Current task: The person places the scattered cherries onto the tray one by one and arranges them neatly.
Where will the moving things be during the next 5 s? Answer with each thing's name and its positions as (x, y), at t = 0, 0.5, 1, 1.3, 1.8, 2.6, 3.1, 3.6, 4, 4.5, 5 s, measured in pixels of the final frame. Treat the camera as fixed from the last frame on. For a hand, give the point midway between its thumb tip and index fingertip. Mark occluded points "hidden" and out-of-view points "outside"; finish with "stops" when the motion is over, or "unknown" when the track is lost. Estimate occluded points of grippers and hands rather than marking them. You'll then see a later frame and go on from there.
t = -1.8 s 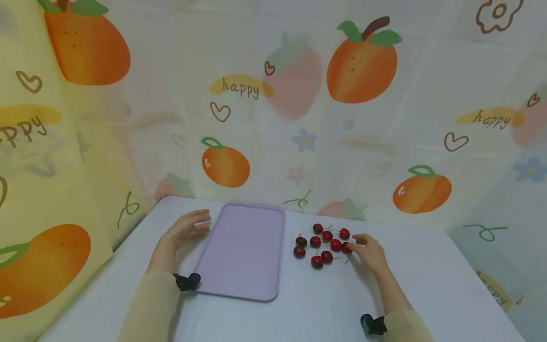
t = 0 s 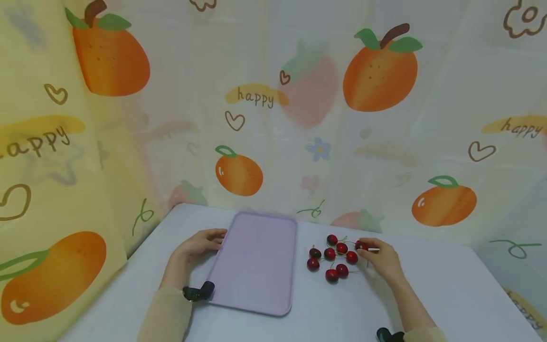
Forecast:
red cherry: (362, 246) (330, 232) (294, 226) (278, 219) (255, 219) (240, 227) stops
right hand: (353, 245) (324, 229) (290, 223) (272, 218) (250, 218) (236, 226) (235, 229) (235, 228) (241, 218) (259, 198) (288, 189)

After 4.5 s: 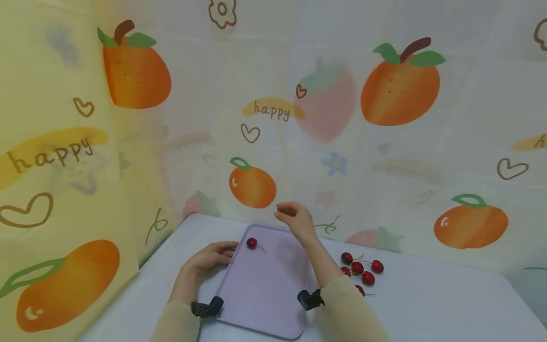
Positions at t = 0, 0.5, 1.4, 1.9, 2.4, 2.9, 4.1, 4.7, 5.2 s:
red cherry: (377, 266) (377, 266) (377, 266) (377, 266) (377, 266) (378, 266) (380, 263) (374, 248) (362, 241)
right hand: (272, 210) (303, 201) (366, 224) (379, 240) (374, 249) (369, 258) (371, 260) (366, 242) (354, 236)

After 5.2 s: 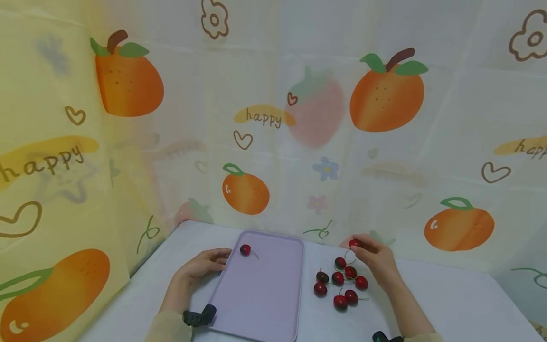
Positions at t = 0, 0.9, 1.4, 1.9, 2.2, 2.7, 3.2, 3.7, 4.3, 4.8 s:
red cherry: (354, 244) (317, 242) (289, 242) (256, 246) (246, 248) (243, 248) (239, 256) (240, 261) stops
right hand: (347, 240) (310, 240) (281, 239) (248, 244) (239, 246) (235, 246) (231, 255) (231, 259) stops

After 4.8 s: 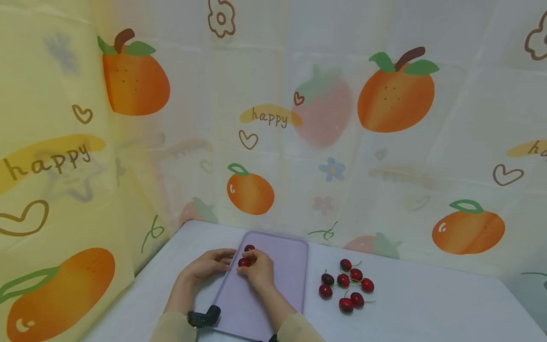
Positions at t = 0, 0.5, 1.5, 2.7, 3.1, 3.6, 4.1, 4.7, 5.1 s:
right hand: (236, 262) (236, 260) (258, 241) (352, 237) (365, 251) (364, 268) (361, 278) stops

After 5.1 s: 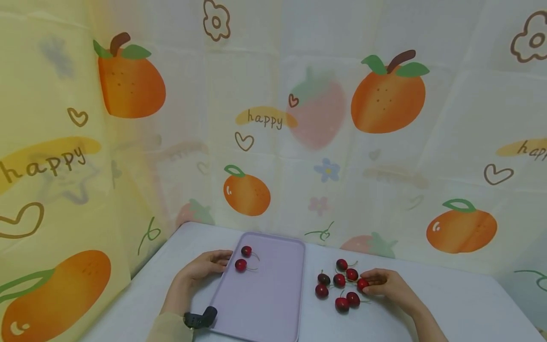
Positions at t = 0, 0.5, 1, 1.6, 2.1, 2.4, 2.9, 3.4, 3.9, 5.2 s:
red cherry: (362, 285) (365, 280) (366, 269) (358, 264) (349, 253) (337, 250) (295, 253) (271, 256) (253, 260) (236, 272)
right hand: (356, 282) (357, 277) (359, 266) (350, 259) (341, 248) (328, 246) (287, 251) (261, 255) (244, 258) (228, 269)

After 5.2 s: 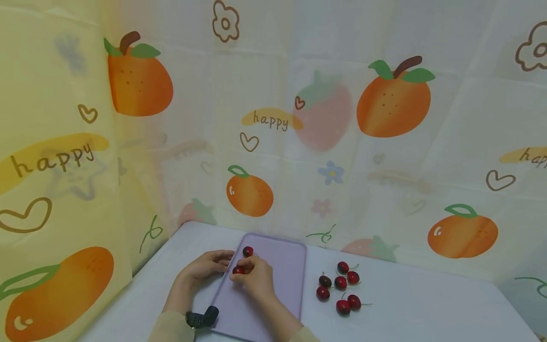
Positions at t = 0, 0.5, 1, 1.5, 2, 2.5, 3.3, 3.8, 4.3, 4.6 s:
right hand: (230, 270) (228, 273) (226, 277) (226, 277) (226, 276) (227, 275) (250, 257) (280, 250) (316, 248) (331, 255)

